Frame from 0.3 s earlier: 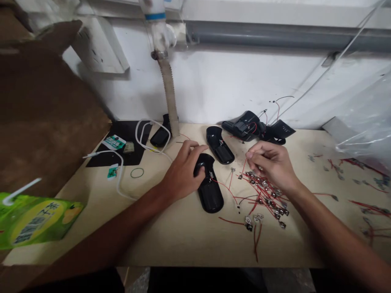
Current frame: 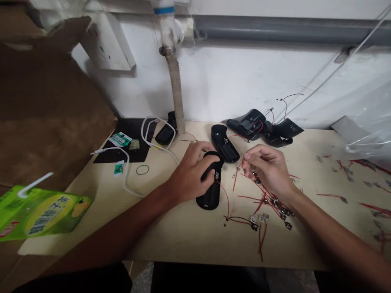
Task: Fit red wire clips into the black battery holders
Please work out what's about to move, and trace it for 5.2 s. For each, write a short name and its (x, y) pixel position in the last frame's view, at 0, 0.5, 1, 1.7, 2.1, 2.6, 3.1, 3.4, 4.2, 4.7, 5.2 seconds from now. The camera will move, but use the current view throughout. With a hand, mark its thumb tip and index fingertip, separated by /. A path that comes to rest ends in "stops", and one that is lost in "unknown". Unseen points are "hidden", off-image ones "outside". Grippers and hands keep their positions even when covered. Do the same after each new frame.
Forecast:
black battery holder: (210, 182) (217, 169) (215, 174) (210, 191) (211, 193) (210, 199) (209, 203) (209, 202) (208, 209) (210, 210) (209, 198)
red wire clip: (238, 174) (236, 176) (235, 171) (223, 185) (220, 186) (219, 191) (221, 193) (219, 194) (214, 207) (213, 205) (210, 184)
left hand: (211, 168)/(220, 163) (223, 179)/(220, 179) (222, 174)/(222, 177) (205, 170)/(223, 162) (207, 172)/(223, 162) (209, 172)/(226, 169) (209, 175)/(226, 171) (210, 175)/(226, 171) (215, 157)/(227, 177) (212, 155)/(225, 175) (202, 154)/(216, 168)
right hand: (244, 156)/(248, 161) (243, 159)/(244, 165) (227, 178)/(225, 179) (218, 186)/(216, 188) (215, 187)/(213, 190) (213, 192)/(210, 194) (213, 196)/(210, 197) (212, 197)/(210, 198) (213, 203)/(212, 209) (210, 201)/(213, 212) (203, 196)/(219, 186)

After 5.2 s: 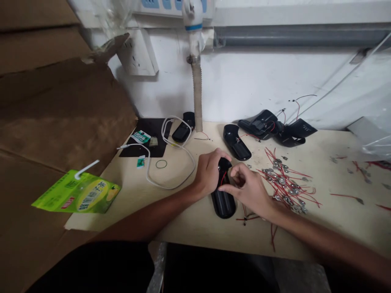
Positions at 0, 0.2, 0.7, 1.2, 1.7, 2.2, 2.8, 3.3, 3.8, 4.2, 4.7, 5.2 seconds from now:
black battery holder: (224, 189) (225, 185) (226, 185) (229, 185) (248, 166) (232, 284) hidden hidden hidden hidden hidden hidden
black battery holder: (236, 142) (236, 142) (236, 142) (236, 142) (236, 142) (236, 142) (236, 142) (222, 163) (216, 165) (223, 174) (238, 188) (237, 192)
red wire clip: (225, 177) (224, 173) (225, 172) (229, 174) (244, 152) hidden hidden hidden hidden hidden hidden hidden
red wire clip: hidden hidden hidden hidden hidden hidden hidden hidden (254, 180) (255, 163) (244, 180) (241, 183)
left hand: (218, 148)/(230, 162) (215, 147)/(230, 159) (218, 150)/(233, 161) (218, 153)/(237, 160) (214, 142)/(228, 145) (228, 160)/(221, 168) (213, 154)/(206, 161) (215, 149)/(218, 133) (214, 150)/(217, 146) (221, 156)/(226, 154) (229, 166)/(235, 166) (230, 168)/(236, 168)
right hand: (218, 187)/(232, 179) (217, 183)/(229, 168) (219, 183)/(233, 169) (219, 185)/(219, 173) (241, 163)/(246, 157) (228, 284)/(219, 247) (247, 291)/(232, 275) (232, 171)/(224, 151) (256, 175)/(258, 181) (253, 171)/(255, 173) (236, 189)/(241, 185) (234, 190)/(239, 190)

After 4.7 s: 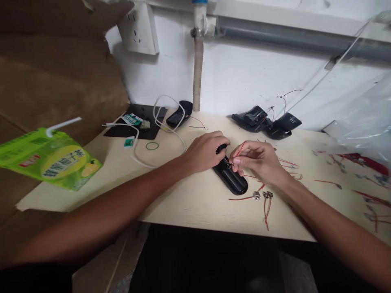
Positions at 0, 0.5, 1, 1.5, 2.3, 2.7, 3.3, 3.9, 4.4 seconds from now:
black battery holder: (230, 173) (230, 177) (234, 181) (233, 182) (230, 174) (228, 177) (233, 173) (249, 225) hidden
red wire clip: (238, 154) (235, 159) (232, 165) (231, 168) (225, 158) (231, 163) (235, 159) (257, 186) hidden
left hand: (222, 149)/(228, 150) (223, 150)/(229, 150) (217, 153)/(232, 154) (223, 153)/(233, 156) (223, 143)/(229, 148) (232, 138)/(239, 149) (236, 137)/(243, 147) (216, 115)/(219, 123) (215, 132)/(214, 139)
right hand: (231, 163)/(235, 160) (228, 167)/(232, 167) (226, 172)/(234, 176) (226, 175)/(236, 179) (223, 168)/(239, 169) (220, 173)/(226, 165) (225, 162)/(226, 159) (270, 247)/(242, 226) (243, 189)/(238, 187)

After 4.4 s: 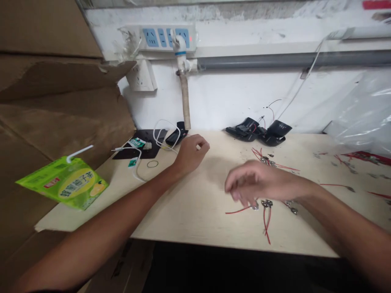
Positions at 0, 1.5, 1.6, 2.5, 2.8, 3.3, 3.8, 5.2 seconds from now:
black battery holder: (242, 130) (215, 168) (218, 166) (220, 172) (217, 176) (240, 185) stops
red wire clip: hidden hidden hidden (249, 161) (247, 155) (233, 162) (232, 169) (233, 170)
left hand: (206, 145)/(207, 151) (211, 148)/(215, 147) (215, 154)/(220, 150) (210, 157)/(213, 158) (211, 157)/(219, 158) (221, 169)/(230, 167) stops
right hand: (231, 196)/(228, 195) (240, 166)/(238, 166) (241, 163)/(237, 161) (248, 162)/(252, 164) (243, 148)/(250, 149) (235, 154)/(240, 156) (234, 162)/(233, 157) (231, 177)/(235, 175)

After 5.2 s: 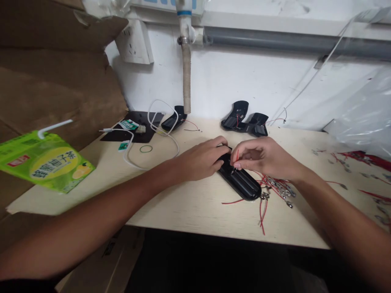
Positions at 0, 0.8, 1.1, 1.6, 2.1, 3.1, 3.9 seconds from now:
black battery holder: (239, 178) (238, 178) (236, 177) (236, 182) (236, 181) (230, 176) (232, 164)
red wire clip: (234, 160) (232, 164) (232, 163) (230, 168) (228, 166) (227, 160) (232, 155)
left hand: (221, 160)/(228, 160) (214, 160)/(224, 155) (214, 160)/(224, 155) (214, 159)/(224, 157) (218, 157)/(225, 157) (209, 153)/(230, 150) (221, 141)/(230, 134)
right hand: (231, 168)/(235, 166) (227, 171)/(234, 172) (227, 171)/(234, 172) (225, 172)/(236, 174) (223, 174)/(234, 175) (221, 166)/(224, 155) (222, 167)/(223, 157)

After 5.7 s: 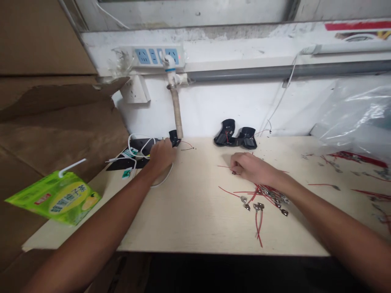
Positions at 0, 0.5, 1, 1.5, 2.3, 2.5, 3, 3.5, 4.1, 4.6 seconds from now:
black battery holder: (173, 140) (195, 155) (223, 165) (223, 180) (222, 189) (223, 188) (223, 189) (223, 188) (223, 191) (222, 193)
red wire clip: (227, 167) (230, 149) (229, 153) (222, 167) (220, 175) (221, 175) (220, 171) (220, 173) (222, 179) (217, 186)
left hand: (174, 148)/(171, 146) (196, 152)/(185, 148) (215, 165)/(212, 149) (208, 171)/(216, 162) (206, 174)/(219, 167) (207, 174)/(219, 167) (208, 175)/(219, 167) (208, 175)/(219, 168) (206, 174)/(217, 169) (204, 176)/(217, 171)
right hand: (237, 170)/(239, 173) (234, 156)/(235, 155) (225, 160)/(230, 161) (220, 179)/(224, 176) (218, 184)/(221, 184) (219, 184)/(222, 185) (216, 186)/(224, 183) (215, 187)/(224, 184) (219, 185)/(221, 190) (217, 189)/(223, 196)

